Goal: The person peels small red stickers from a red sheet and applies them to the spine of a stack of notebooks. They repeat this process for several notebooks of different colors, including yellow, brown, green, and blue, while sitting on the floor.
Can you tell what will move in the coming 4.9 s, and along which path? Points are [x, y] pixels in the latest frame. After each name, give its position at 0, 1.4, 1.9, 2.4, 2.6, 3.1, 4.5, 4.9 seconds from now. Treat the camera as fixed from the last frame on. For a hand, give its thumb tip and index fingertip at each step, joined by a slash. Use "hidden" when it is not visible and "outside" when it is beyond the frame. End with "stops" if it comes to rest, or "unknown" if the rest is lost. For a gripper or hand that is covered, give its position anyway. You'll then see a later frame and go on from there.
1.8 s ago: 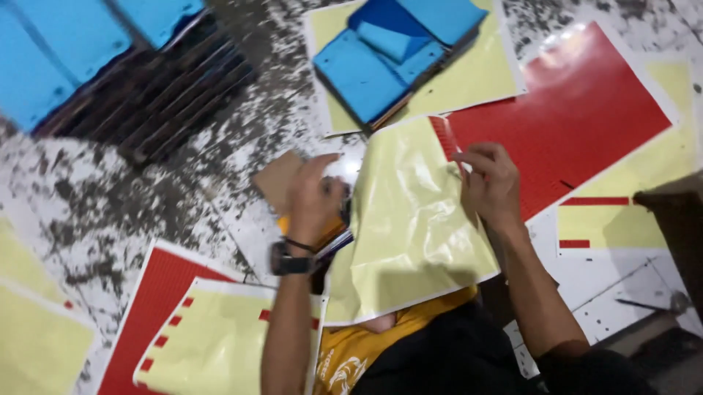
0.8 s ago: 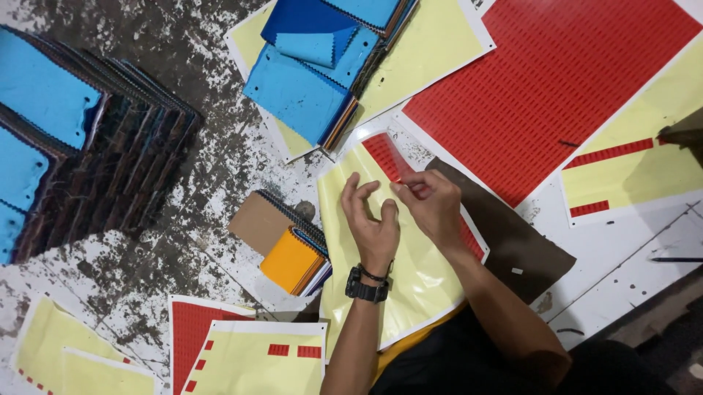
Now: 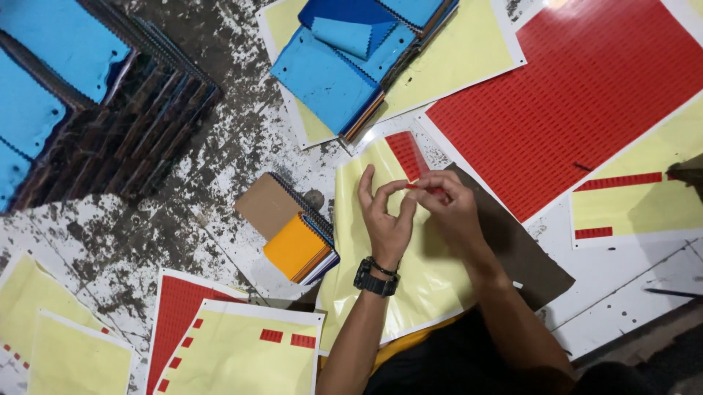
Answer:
glossy yellow backing sheet with red stickers: [406, 241] [396, 242] [401, 242] [399, 243] [398, 243] [400, 244] [390, 246] [390, 242]
small red stickers: [414, 187] [375, 169] [368, 165] [368, 157] [377, 155] [361, 170] [294, 217] [239, 250]
left hand: [413, 194]/[406, 184] [389, 189]/[367, 163] [391, 186]/[364, 162] [397, 184]/[369, 153] [403, 179]/[377, 150] [385, 184]/[357, 165] [277, 237]/[277, 211] [223, 270]/[228, 248]
right hand: [414, 195]/[417, 184] [407, 180]/[414, 173] [406, 174]/[415, 166] [406, 176]/[413, 170] [423, 181]/[414, 172] [403, 173]/[410, 163] [401, 167]/[408, 159] [404, 165]/[408, 160]

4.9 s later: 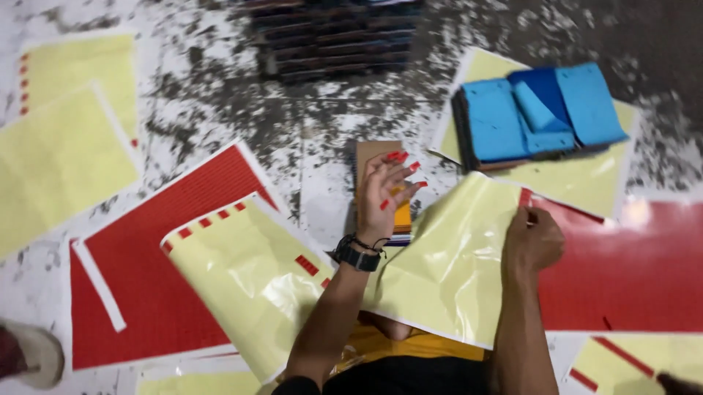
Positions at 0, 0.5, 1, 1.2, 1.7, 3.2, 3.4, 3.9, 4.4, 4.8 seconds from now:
small red stickers: [405, 163] [355, 167] [352, 154] [350, 149] hidden hidden hidden hidden hidden hidden
left hand: [382, 167]/[392, 156] [332, 174]/[355, 163] [325, 162]/[347, 153] [335, 150]/[353, 154] [349, 139]/[342, 123] [355, 154]/[358, 145] [345, 153]/[351, 142] stops
right hand: [525, 213]/[532, 211] [510, 205]/[512, 214] [346, 208]/[366, 188] [370, 168]/[372, 161] [388, 139]/[387, 139] [382, 151]/[382, 145] stops

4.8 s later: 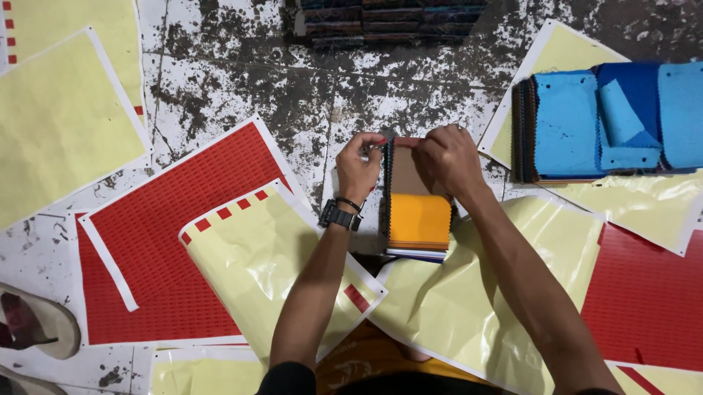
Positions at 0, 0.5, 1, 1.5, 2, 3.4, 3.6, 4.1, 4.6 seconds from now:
left hand: [374, 151]/[383, 141] [389, 158]/[402, 139] [378, 151]/[387, 127] [391, 148]/[394, 150] [369, 151]/[380, 136] [380, 152]/[390, 147] [388, 150]/[398, 147] [387, 155]/[394, 142] [370, 152]/[383, 139]
right hand: [420, 148]/[422, 147] [416, 155]/[413, 152] [413, 158]/[409, 157] [410, 157]/[414, 147] [416, 148]/[419, 151] [411, 149]/[410, 150] [411, 151]/[410, 149] [413, 146]/[414, 142] [417, 150]/[421, 151]

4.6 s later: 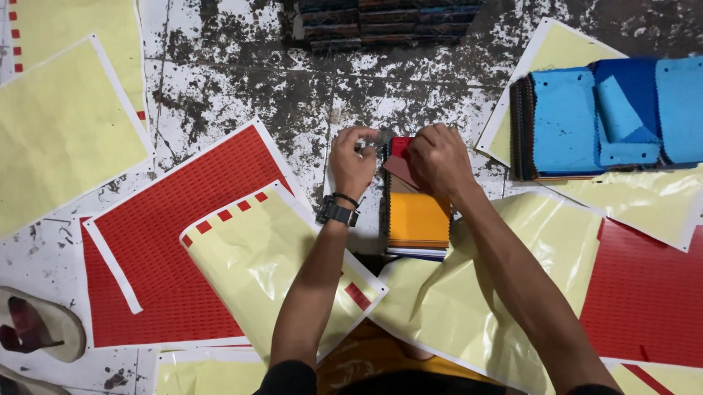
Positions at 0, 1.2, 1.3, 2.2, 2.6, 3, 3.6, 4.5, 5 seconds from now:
left hand: [366, 151]/[377, 138] [384, 148]/[389, 129] [385, 149]/[390, 129] [384, 156]/[393, 153] [375, 155]/[386, 142] [392, 137]/[399, 126] [383, 148]/[386, 129] [373, 135]/[377, 127] [389, 125]/[402, 128]
right hand: [412, 149]/[416, 150] [410, 162]/[408, 158] [411, 164]/[407, 161] [411, 152]/[411, 142] [412, 148]/[412, 145] [399, 167]/[393, 167] [408, 152]/[406, 152] [407, 170]/[411, 165] [399, 179]/[394, 177]

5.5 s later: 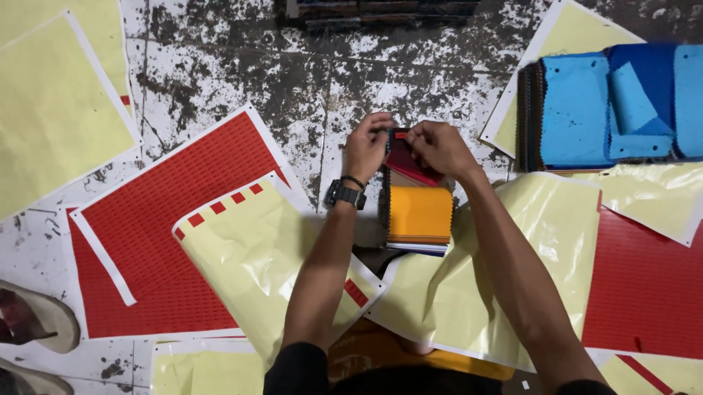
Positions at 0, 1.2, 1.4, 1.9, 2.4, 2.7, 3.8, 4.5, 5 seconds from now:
multicolored fabric swatch book: [420, 190] [417, 190] [417, 189] [417, 188] [418, 190] [418, 188] [416, 193] [417, 199] [438, 199]
left hand: [385, 136]/[391, 116] [391, 131]/[404, 120] [395, 134]/[410, 127] [400, 137]/[400, 137] [394, 127]/[401, 137] [398, 146]/[400, 134] [388, 122]/[399, 136] [436, 223]/[445, 192] [473, 234]/[496, 193]
right hand: [415, 142]/[408, 143] [423, 139]/[422, 142] [424, 139]/[427, 141] [426, 138]/[424, 135] [413, 171]/[407, 131] [422, 153]/[413, 128] [429, 168]/[428, 166] [426, 261]/[421, 229] [521, 285]/[537, 260]

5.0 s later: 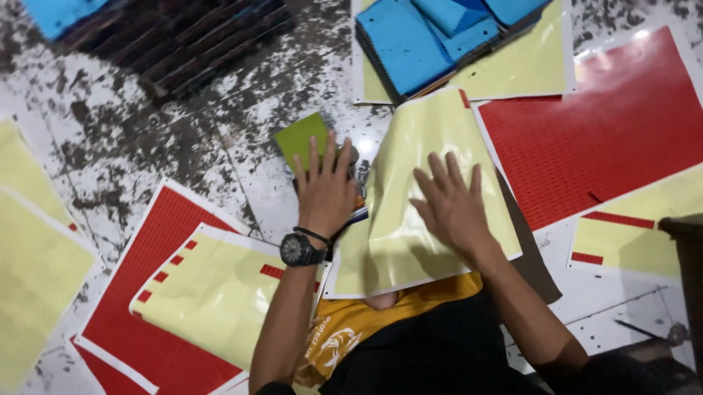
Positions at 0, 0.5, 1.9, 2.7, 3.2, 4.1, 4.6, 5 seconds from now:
glossy yellow backing sheet with red stickers: [428, 203] [424, 223] [417, 227] [420, 227] [421, 226] stops
left hand: [352, 181]/[349, 140] [485, 185]/[467, 142] [447, 138]/[441, 121] [450, 135]/[431, 113] [452, 131]/[431, 108] [383, 117]/[371, 105] [342, 170]/[318, 147] [310, 184]/[282, 169]
right hand: [412, 200]/[415, 173] [478, 190]/[486, 178] [454, 132]/[457, 126] [458, 126]/[460, 123] [470, 122]/[469, 114] [408, 157]/[411, 154] [344, 175]/[347, 163] [309, 178]/[313, 173]

